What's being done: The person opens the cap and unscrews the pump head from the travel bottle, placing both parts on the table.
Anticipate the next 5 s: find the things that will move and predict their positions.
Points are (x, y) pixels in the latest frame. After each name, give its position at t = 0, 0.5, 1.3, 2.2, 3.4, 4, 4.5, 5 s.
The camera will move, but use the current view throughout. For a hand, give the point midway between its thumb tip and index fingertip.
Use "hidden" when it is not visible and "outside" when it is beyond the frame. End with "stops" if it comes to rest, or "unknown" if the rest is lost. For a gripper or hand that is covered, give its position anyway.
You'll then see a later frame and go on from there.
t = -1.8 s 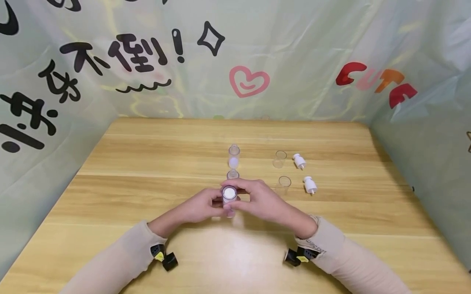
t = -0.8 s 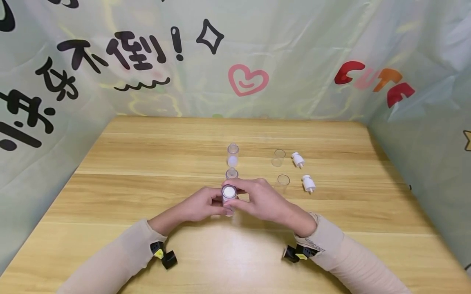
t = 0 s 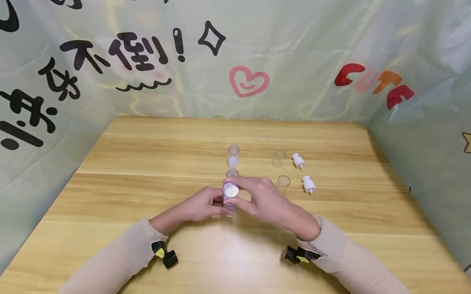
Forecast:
clear plastic cap: (231, 189) (241, 180) (275, 175) (287, 189) (286, 204) stops
right hand: (227, 195) (239, 184) (272, 176) (287, 190) (286, 207) (289, 207) (283, 194) (258, 192)

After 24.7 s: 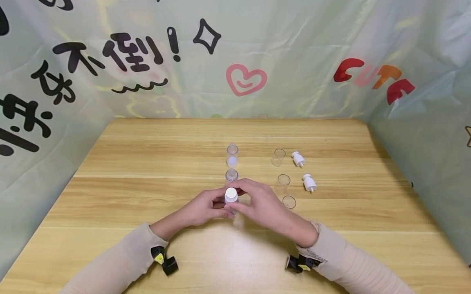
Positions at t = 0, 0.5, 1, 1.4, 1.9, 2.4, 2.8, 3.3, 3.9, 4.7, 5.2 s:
white pump head: (231, 196) (231, 195) (231, 195) (231, 195) (232, 192) (234, 189) (240, 184) (247, 180) (264, 174) (287, 176) (296, 180)
right hand: (229, 199) (231, 200) (233, 197) (233, 197) (234, 194) (235, 192) (242, 186) (250, 183) (267, 176) (289, 178) (300, 181)

